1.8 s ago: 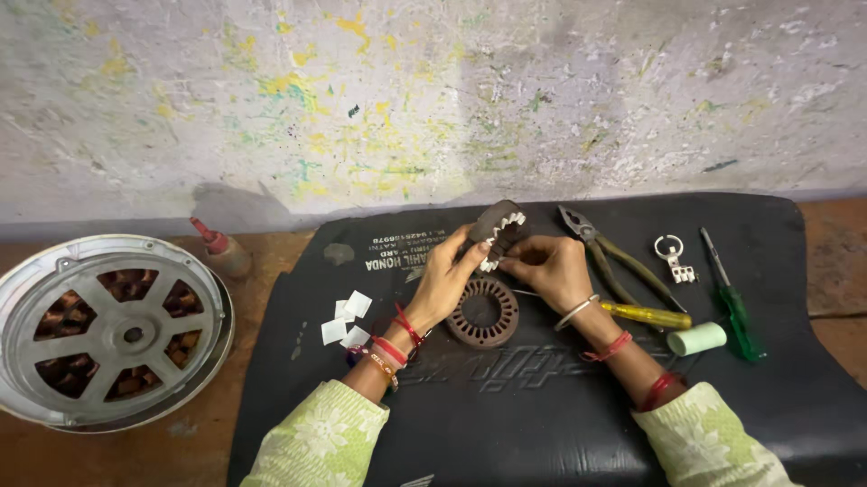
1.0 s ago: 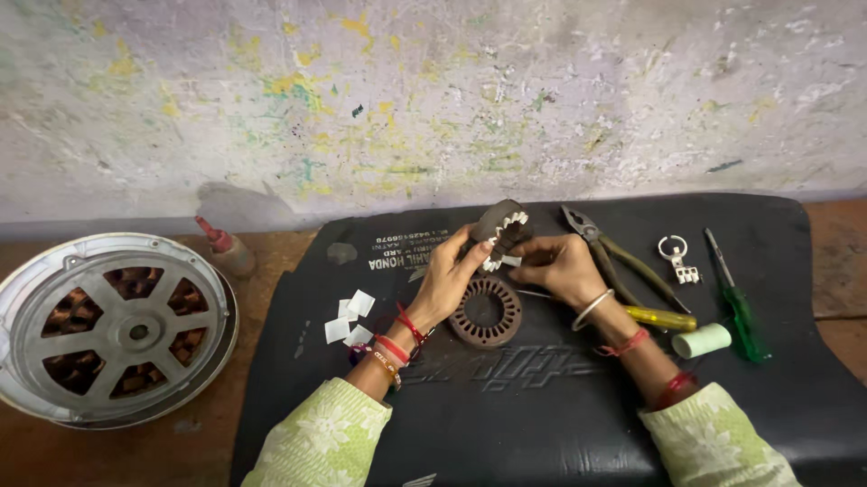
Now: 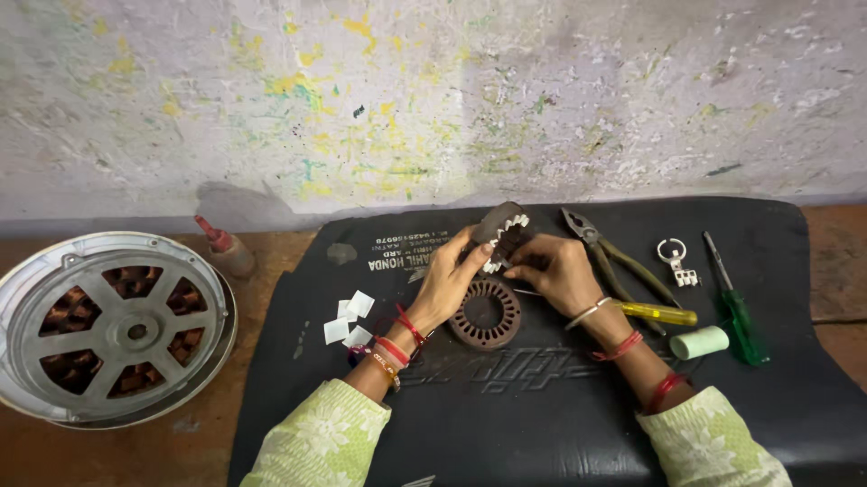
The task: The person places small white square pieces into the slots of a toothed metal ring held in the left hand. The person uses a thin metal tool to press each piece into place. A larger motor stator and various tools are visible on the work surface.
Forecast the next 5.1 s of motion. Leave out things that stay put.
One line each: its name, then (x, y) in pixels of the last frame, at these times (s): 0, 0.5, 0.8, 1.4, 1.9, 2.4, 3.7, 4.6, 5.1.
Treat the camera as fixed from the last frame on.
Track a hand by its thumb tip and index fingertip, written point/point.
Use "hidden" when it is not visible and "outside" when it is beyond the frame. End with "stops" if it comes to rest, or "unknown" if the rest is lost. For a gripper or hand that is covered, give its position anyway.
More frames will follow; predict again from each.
white square paper piece: (362, 304) (362, 304) (362, 304) (362, 304) (362, 304) (362, 304) (362, 304) (433, 285) (494, 289)
yellow-handled screwdriver: (649, 311) (649, 311) (649, 311) (649, 311) (649, 311) (649, 311) (649, 311) (649, 311) (668, 314)
left hand: (488, 246)/(489, 228) (487, 246)/(488, 227) (488, 247)/(489, 227) (484, 244)/(487, 226) (486, 247)/(487, 228) (484, 246)/(484, 225) (449, 238)/(449, 230) (438, 291)/(428, 285) (505, 296)/(496, 274)
right hand: (510, 275)/(518, 260) (508, 271)/(518, 257) (506, 270)/(515, 258) (507, 267)/(521, 257) (504, 270)/(520, 259) (516, 266)/(538, 251) (513, 262)/(525, 238) (532, 277)/(548, 265) (536, 300)/(540, 285)

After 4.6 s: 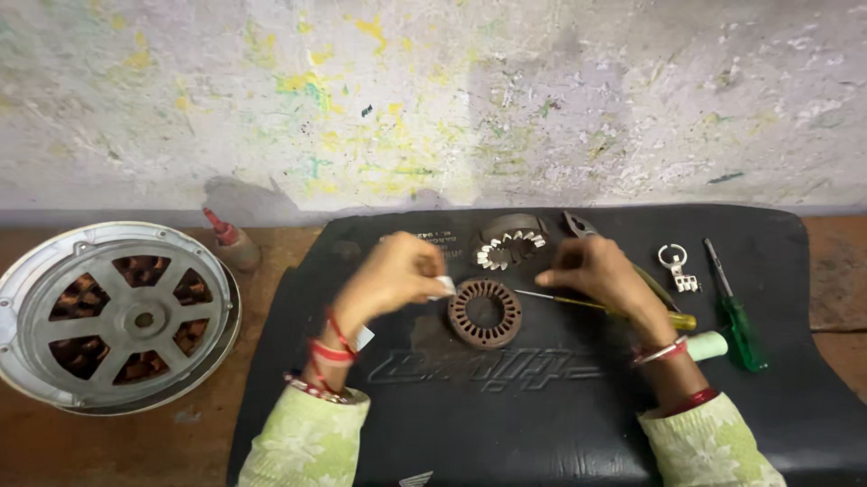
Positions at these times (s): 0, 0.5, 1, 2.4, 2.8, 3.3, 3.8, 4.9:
white square paper piece: (444, 285) (505, 291) (509, 294) (513, 295) (513, 297) (513, 297) (513, 301) (519, 304)
yellow-handled screwdriver: (676, 321) (679, 320) (684, 312) (657, 299) (656, 301) (657, 299) (660, 305) (656, 298)
left hand: (449, 291)/(439, 286) (515, 299)/(506, 277) (513, 304)/(506, 290) (500, 304)/(502, 296) (497, 304)/(502, 301) (498, 307)/(505, 303) (497, 311)/(504, 308) (498, 311)/(509, 309)
right hand: (541, 282)/(557, 271) (544, 305)/(549, 291) (546, 294)/(545, 289) (531, 298)/(537, 297) (530, 301)/(537, 299) (534, 302)/(539, 299) (538, 296)/(544, 295) (533, 304)/(530, 302)

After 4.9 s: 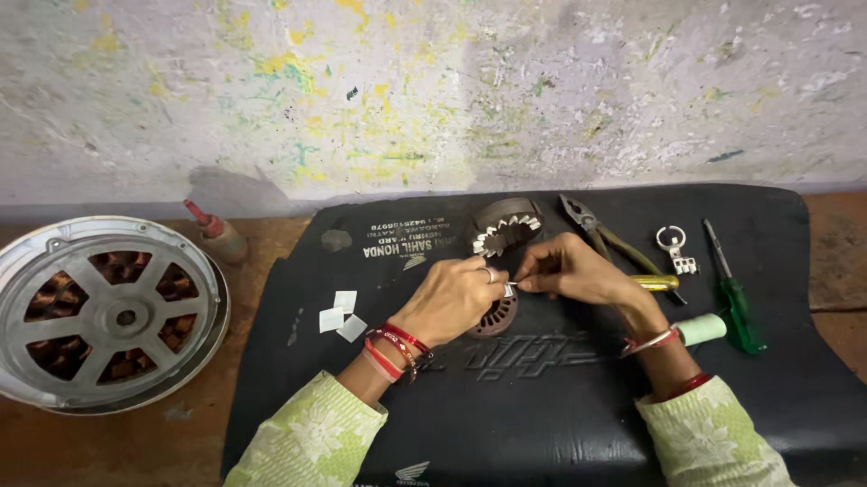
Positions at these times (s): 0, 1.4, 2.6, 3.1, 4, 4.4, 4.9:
left hand: (487, 296)/(498, 294) (489, 295)/(500, 287) (505, 284)/(508, 271) (501, 282)/(504, 265) (480, 291)/(491, 287) stops

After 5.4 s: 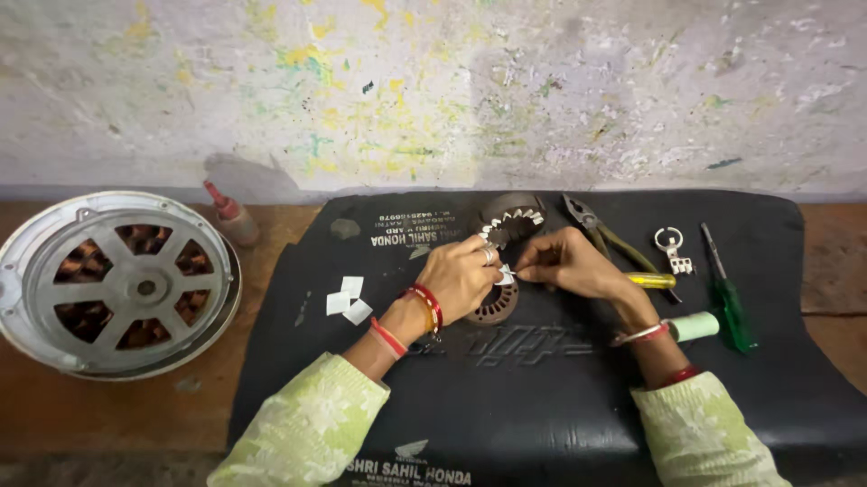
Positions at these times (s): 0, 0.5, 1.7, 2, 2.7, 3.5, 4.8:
white square paper piece: (505, 275) (505, 269) (508, 274) (489, 265) (489, 277) stops
yellow-handled screwdriver: (645, 280) (638, 267) (635, 263) (640, 289) (642, 314) stops
left hand: (492, 281)/(498, 279) (486, 278)/(495, 272) (486, 283)/(499, 275) (482, 272)/(478, 263) (483, 274)/(487, 266) (481, 271)/(484, 263) (483, 278)/(487, 278)
right hand: (524, 277)/(522, 275) (520, 270)/(516, 264) (524, 265)/(526, 255) (521, 266)/(526, 247) (512, 290)/(499, 275) (495, 294)/(500, 250) (509, 278)/(498, 268)

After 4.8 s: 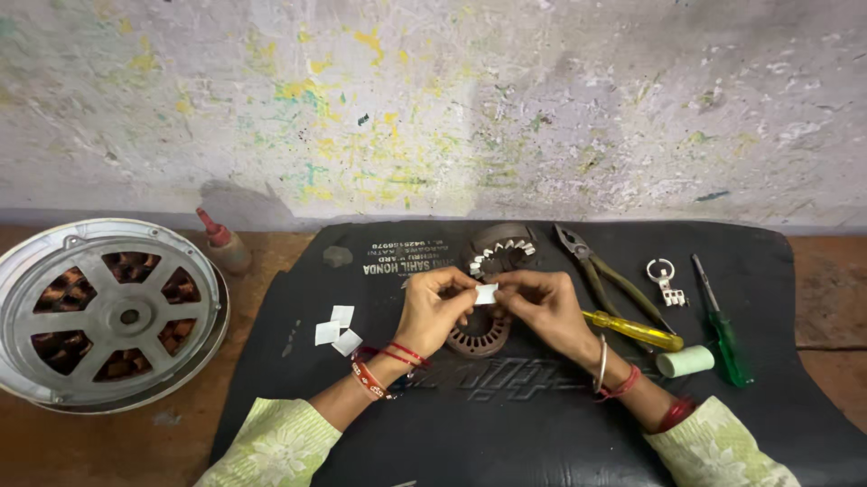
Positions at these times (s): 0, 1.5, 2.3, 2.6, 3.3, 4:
left hand: (475, 293)/(479, 292) (481, 300)/(482, 276) (482, 299)/(481, 289) (487, 308)/(485, 284) (484, 301)/(483, 292) (486, 300)/(486, 295)
right hand: (501, 293)/(490, 283) (497, 306)/(498, 274) (499, 304)/(501, 287) (501, 299)/(507, 292) (501, 301)/(503, 287) (501, 301)/(502, 296)

